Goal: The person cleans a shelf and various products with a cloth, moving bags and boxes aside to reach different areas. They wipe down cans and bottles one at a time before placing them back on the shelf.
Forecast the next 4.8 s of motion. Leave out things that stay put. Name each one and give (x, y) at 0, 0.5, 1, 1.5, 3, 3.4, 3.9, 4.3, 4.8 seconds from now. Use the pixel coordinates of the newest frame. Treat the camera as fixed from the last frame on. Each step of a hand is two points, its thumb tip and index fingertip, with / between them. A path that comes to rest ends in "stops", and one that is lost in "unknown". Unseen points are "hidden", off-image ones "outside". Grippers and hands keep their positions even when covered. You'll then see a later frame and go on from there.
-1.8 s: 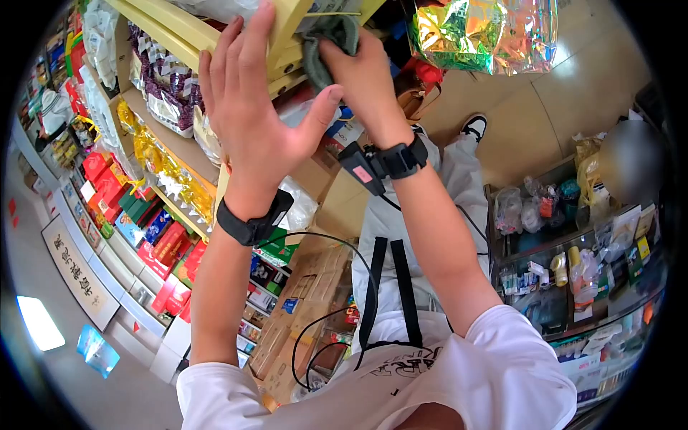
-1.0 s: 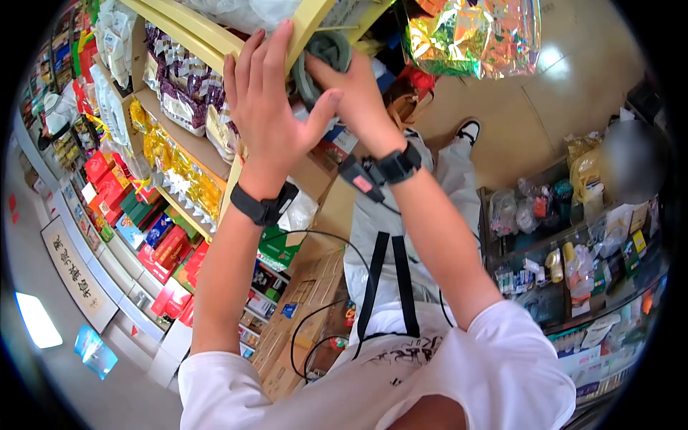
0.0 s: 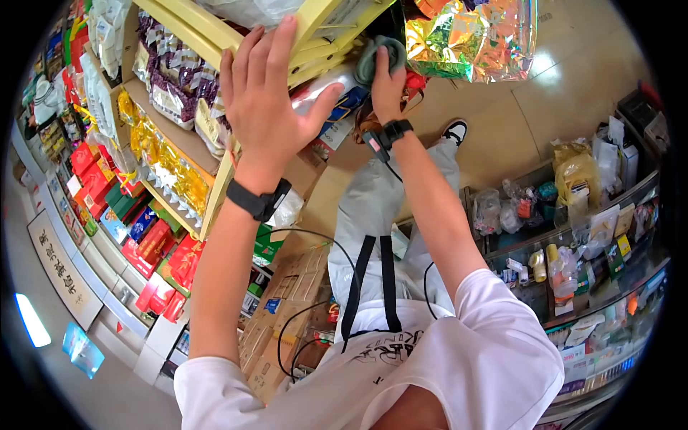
gray-green cleaning cloth: (380, 57) (353, 59) (353, 53) (344, 67) (364, 59) (357, 60) (355, 58) (363, 60) (366, 51)
left hand: (333, 73)/(294, 14) (333, 74)/(291, 14) (334, 69)/(294, 12) (332, 71)/(294, 13) (326, 69)/(289, 15) (329, 69)/(290, 15) (322, 70)/(285, 15) (321, 65)/(289, 13) (328, 65)/(299, 11)
right hand: (379, 50)/(375, 46) (352, 40)/(354, 31) (356, 39)/(355, 33) (339, 57)/(339, 54) (361, 57)/(358, 51) (370, 50)/(343, 52) (348, 62)/(362, 56) (348, 77)/(356, 61) (354, 82)/(361, 70)

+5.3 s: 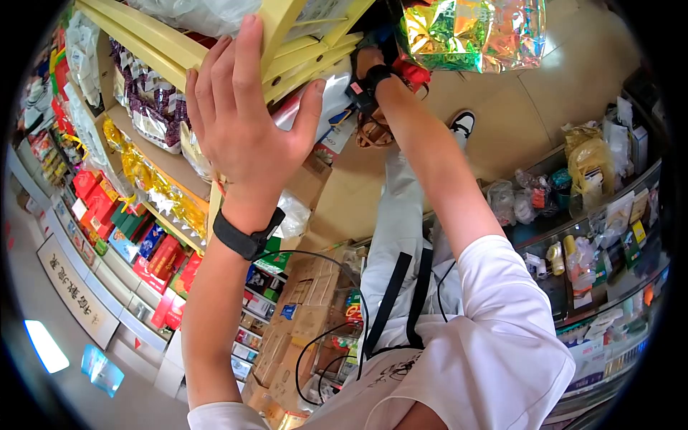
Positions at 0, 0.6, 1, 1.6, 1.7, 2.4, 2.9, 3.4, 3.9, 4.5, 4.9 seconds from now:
gray-green cleaning cloth: (362, 49) (361, 45) (341, 56) (345, 58) (349, 50) (398, 121) (412, 157) (207, 242) (218, 232) (215, 237) (205, 250)
left hand: (311, 73)/(255, 13) (318, 73)/(264, 8) (319, 73)/(271, 9) (304, 81)/(253, 14) (302, 80)/(252, 13) (271, 83)/(225, 24) (292, 104)/(231, 59) (201, 231)/(195, 234) (206, 218)/(210, 227) (208, 216)/(211, 226) (188, 239)/(196, 239)
right hand: (358, 82)/(360, 76) (358, 43)/(356, 53) (345, 52)/(349, 50) (350, 45)/(328, 66) (349, 40)/(329, 55) (406, 93)/(391, 86) (422, 143)/(409, 117) (176, 216)/(189, 206) (183, 181)/(196, 176) (183, 187)/(200, 185) (183, 211)/(192, 205)

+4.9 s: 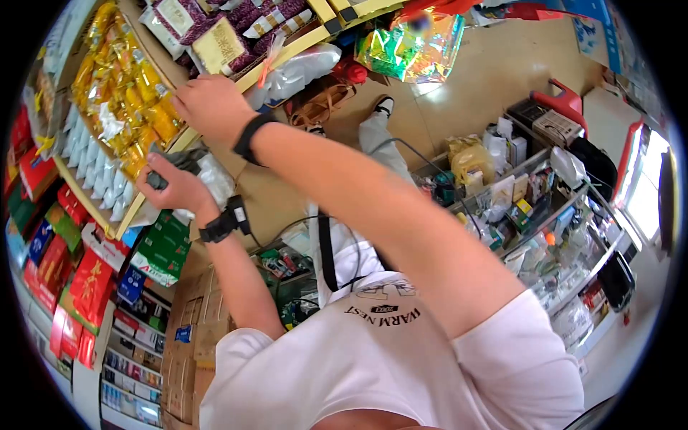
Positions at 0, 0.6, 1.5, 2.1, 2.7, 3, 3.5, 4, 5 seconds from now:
gray-green cleaning cloth: (167, 171) (299, 44) hidden hidden outside outside outside outside outside
left hand: (153, 150)/(157, 157) outside outside outside outside outside outside outside outside
right hand: (177, 102)/(185, 102) outside outside outside outside outside outside outside outside

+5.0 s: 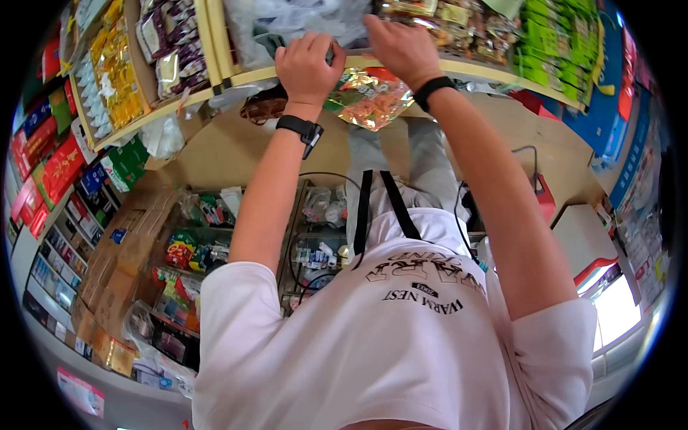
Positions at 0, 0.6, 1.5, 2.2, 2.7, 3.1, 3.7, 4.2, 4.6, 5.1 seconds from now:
gray-green cleaning cloth: (296, 47) (484, 83) (517, 73) (480, 66) (516, 73) (516, 75) (457, 66) (496, 70) (493, 71) (498, 74)
left hand: (331, 39)/(325, 45) (488, 65)/(478, 58) (519, 66)/(516, 66) (483, 55)/(480, 57) (518, 67)/(516, 67) (518, 66)/(515, 66) (461, 56)/(460, 55) (497, 61)/(495, 61) (496, 62)/(494, 62) (505, 65)/(500, 64)
right hand: (371, 32)/(368, 19) (506, 61)/(509, 50) (558, 71)/(571, 51) (558, 67)/(568, 52) (556, 67)/(567, 52) (558, 66)/(566, 52) (558, 67)/(566, 54) (557, 67)/(565, 54) (562, 74)/(568, 58) (567, 77)/(570, 65)

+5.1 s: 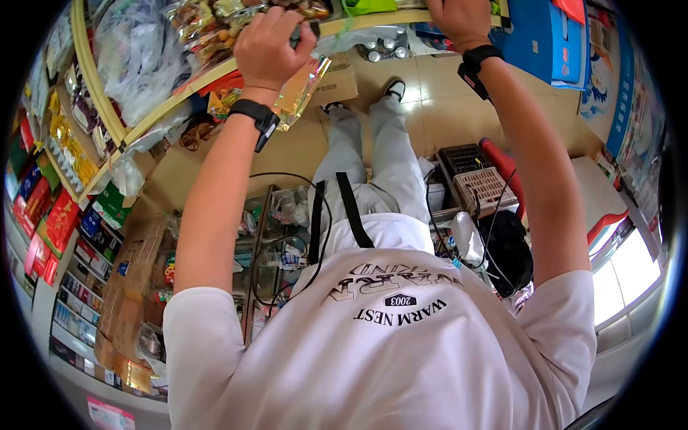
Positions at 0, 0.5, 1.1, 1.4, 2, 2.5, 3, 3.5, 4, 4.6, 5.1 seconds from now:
gray-green cleaning cloth: (303, 33) (291, 36) (320, 50) (438, 47) (436, 44) (426, 38) (443, 23) (445, 33) (435, 36) (435, 34) (434, 48)
left hand: (308, 18)/(301, 20) (295, 20)/(290, 19) (309, 41)/(305, 39) (446, 79)/(447, 77) (442, 51)/(441, 51) (431, 36)/(433, 44) (439, 13)/(449, 15) (437, 24)/(456, 21) (424, 27)/(443, 23) (429, 26)/(445, 23) (437, 26)/(451, 24)
right hand: outside outside (446, 43)/(452, 31) (438, 30)/(449, 18) (426, 27)/(439, 10) (429, 26)/(443, 12) (434, 24)/(456, 15) (431, 15)/(446, 5) (431, 15)/(446, 5) (447, 34)/(460, 17) (448, 36)/(459, 16)

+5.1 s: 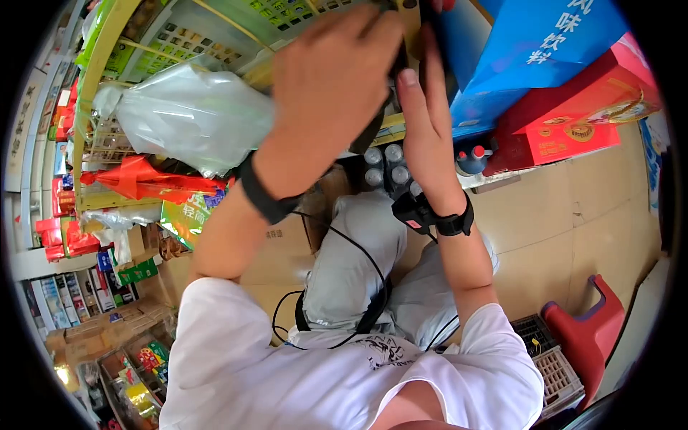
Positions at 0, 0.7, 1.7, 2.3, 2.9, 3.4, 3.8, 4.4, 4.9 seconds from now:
gray-green cleaning cloth: (374, 113) (366, 105) (378, 119) (373, 123) (364, 126) (385, 119) (393, 79) (387, 93) (393, 72)
left hand: (354, 48)/(385, 28) (365, 36)/(389, 11) (366, 38)/(393, 3) (363, 37)/(384, 11) (362, 35)/(379, 17) (369, 38)/(390, 13) (390, 34)/outside (386, 43)/(387, 20) (407, 41)/(387, 9)
right hand: (402, 71)/(426, 27) (410, 77)/(427, 34) (408, 77)/(430, 30) (436, 72)/(425, 31) (441, 69)/(426, 35) (429, 72)/(423, 33) (420, 76)/(407, 45) (408, 78)/(423, 30) (410, 84)/(428, 30)

